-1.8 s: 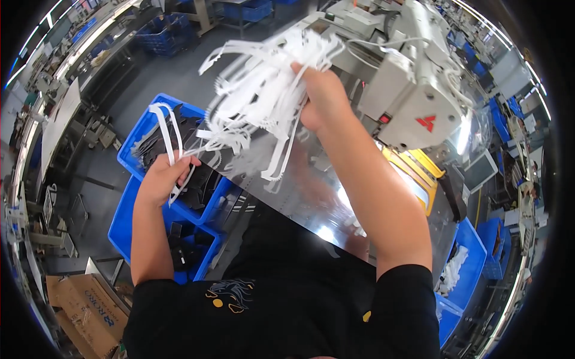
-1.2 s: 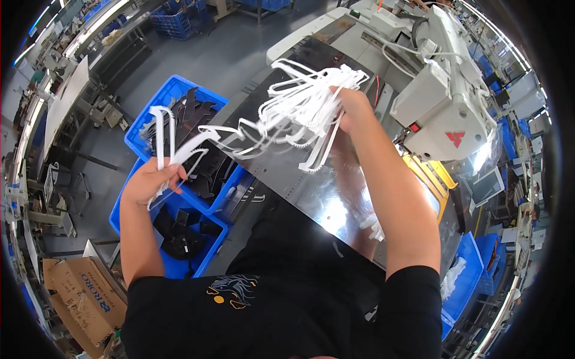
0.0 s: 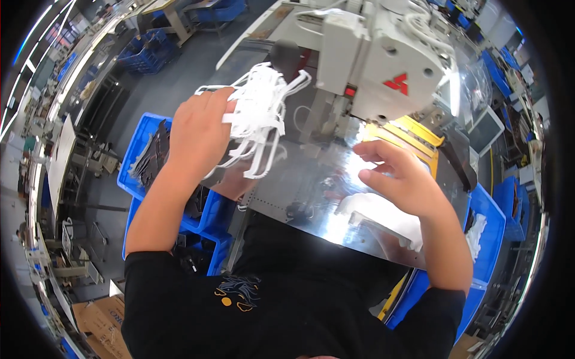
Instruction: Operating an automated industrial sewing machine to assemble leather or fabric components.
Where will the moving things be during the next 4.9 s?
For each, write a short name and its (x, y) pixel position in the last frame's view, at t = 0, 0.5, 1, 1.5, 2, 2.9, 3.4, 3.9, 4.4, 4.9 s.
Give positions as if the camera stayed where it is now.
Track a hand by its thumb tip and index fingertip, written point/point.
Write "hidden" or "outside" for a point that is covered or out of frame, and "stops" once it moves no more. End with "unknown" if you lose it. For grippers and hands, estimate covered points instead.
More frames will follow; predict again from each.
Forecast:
thin white notched strip: (225, 112) (370, 148) (403, 147) (406, 148) (407, 150) (401, 142) (403, 145) (403, 145) hidden hidden
wide white fabric panel: (382, 214) (382, 214) (382, 214) (382, 214) (382, 214) (382, 214) (386, 221) (384, 216) (398, 158) (394, 160)
left hand: (223, 118)/(231, 93) (345, 161)/(360, 133) (354, 191)/(365, 160) (346, 186)/(354, 150) (345, 182)/(354, 151) (349, 180)/(352, 154) (354, 210)/(350, 199) (370, 204)/(361, 202) (357, 158)/(367, 152) (353, 164)/(358, 147)
right hand: (356, 176)/(355, 152) (399, 160)/(397, 167) (419, 168)/(418, 176) (420, 172)/(431, 176) (420, 180)/(434, 180) (398, 183)/(398, 167) (403, 186)/(405, 168) (400, 232)/(394, 211) (428, 171)/(428, 181) (418, 175)/(425, 185)

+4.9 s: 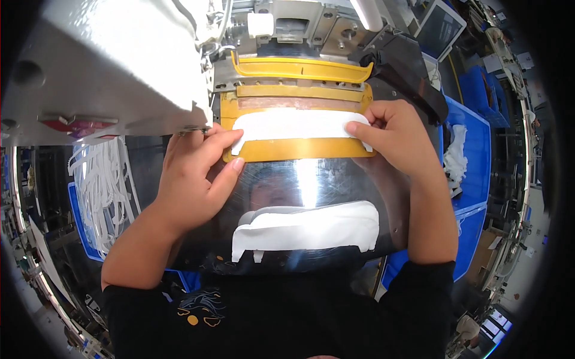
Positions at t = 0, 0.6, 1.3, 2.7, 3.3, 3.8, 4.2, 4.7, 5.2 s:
black leather panel: hidden hidden hidden (275, 128) (279, 126) (291, 122) (304, 123) stops
left hand: (235, 165)/(234, 136) (226, 179)/(231, 146) (225, 182)/(230, 150) (236, 176)/(235, 145) (243, 177)/(246, 145) (239, 172)/(242, 149) (231, 173)/(233, 149) (226, 175)/(229, 149) (226, 179)/(229, 151)
right hand: (349, 129)/(366, 137) (352, 127)/(370, 138) (360, 138)/(378, 145) (270, 127)/(288, 123) (274, 120)/(294, 115) (305, 119)/(330, 116) (343, 123)/(365, 129) (369, 145)/(368, 138) (373, 159)/(368, 146)

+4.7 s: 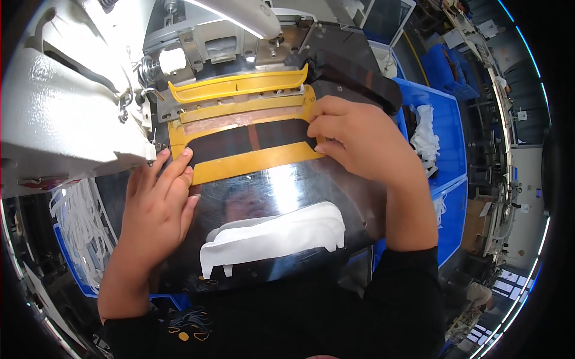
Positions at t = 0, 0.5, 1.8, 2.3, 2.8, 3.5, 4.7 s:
yellow hinged template lid: (239, 86) (239, 86) (183, 161) (179, 159) (196, 155) (227, 130) (221, 118)
left hand: (188, 199)/(186, 173) (188, 202)/(185, 176) (203, 208)/(194, 174) (203, 208)/(192, 173) (211, 213)/(205, 173) (208, 214)/(199, 178) (185, 193)/(170, 158)
right hand: (320, 145)/(319, 138) (327, 158)/(320, 146) (312, 95)/(319, 107) (281, 152)/(288, 137) (269, 183)/(258, 164) (288, 160)/(288, 138) (286, 150)/(279, 125)

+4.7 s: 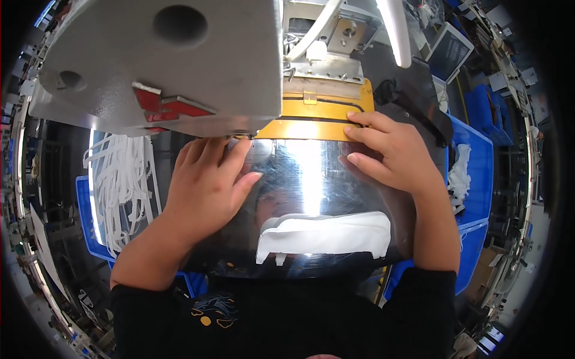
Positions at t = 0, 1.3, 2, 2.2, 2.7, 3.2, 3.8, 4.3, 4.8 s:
yellow hinged template lid: (307, 115) (247, 126) (213, 135) (210, 133) (209, 134) (208, 136) (216, 150) (243, 147) (241, 148)
left hand: (251, 177)/(246, 140) (245, 178)/(241, 135) (243, 177)/(236, 132) (241, 174)/(232, 128) (244, 175)/(237, 127) (247, 181)/(236, 131) (261, 205)/(249, 164) (276, 213)/(280, 168) (271, 199)/(278, 168)
right hand: (355, 158)/(352, 135) (345, 164)/(340, 147) (347, 163)/(341, 146) (346, 164)/(341, 147) (347, 165)/(342, 146) (352, 164)/(341, 144) (346, 166)/(342, 147) (348, 156)/(353, 151) (349, 154)/(363, 153)

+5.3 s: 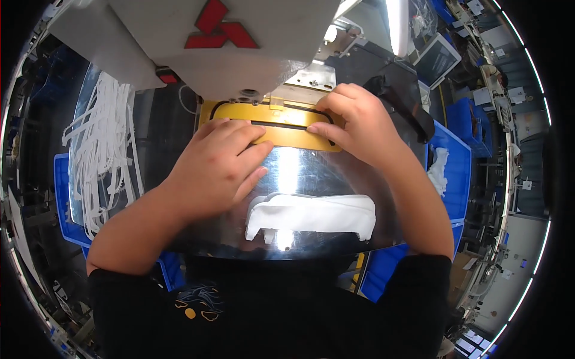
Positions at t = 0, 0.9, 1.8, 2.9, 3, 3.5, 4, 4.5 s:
black leather panel: hidden (309, 121) (323, 159) hidden hidden hidden hidden hidden
yellow hinged template lid: (274, 123) (332, 78) stops
thin white notched strip: hidden hidden hidden (93, 111) (87, 104) (137, 187) (307, 153) (305, 150)
left hand: (260, 170)/(266, 146) (254, 167)/(261, 137) (264, 167)/(264, 146) (69, 122)/(71, 122) (58, 113)/(58, 113) (87, 194)/(57, 180) (253, 133)/(262, 121) (248, 137)/(251, 126)
right hand: (316, 129)/(326, 116) (348, 166)/(364, 160) (384, 166)/(393, 151) (367, 121)/(363, 120) (366, 123)/(362, 123) (342, 182)/(346, 140) (353, 145)/(355, 140) (345, 167)/(355, 165)

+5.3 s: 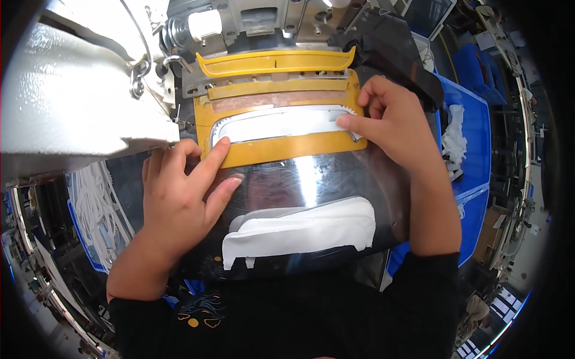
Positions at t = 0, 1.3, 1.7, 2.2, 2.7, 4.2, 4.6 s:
thin white notched strip: (283, 110) (281, 111) (274, 110) (268, 109) (270, 107) hidden hidden
wide white fabric panel: (299, 235) (299, 235) (299, 235) (299, 235) (297, 236) (284, 119) (282, 122)
left hand: (228, 184)/(222, 146) (218, 184)/(214, 150) (218, 179)/(216, 147) (218, 179)/(215, 148) (255, 237)/(238, 224) (213, 159)/(221, 130) (209, 172)/(216, 144)
right hand: (344, 123)/(364, 111) (353, 132)/(353, 109) (340, 144)/(300, 130) (324, 141)/(294, 128) (330, 134)/(304, 121) (340, 115)/(354, 125) (338, 120)/(357, 127)

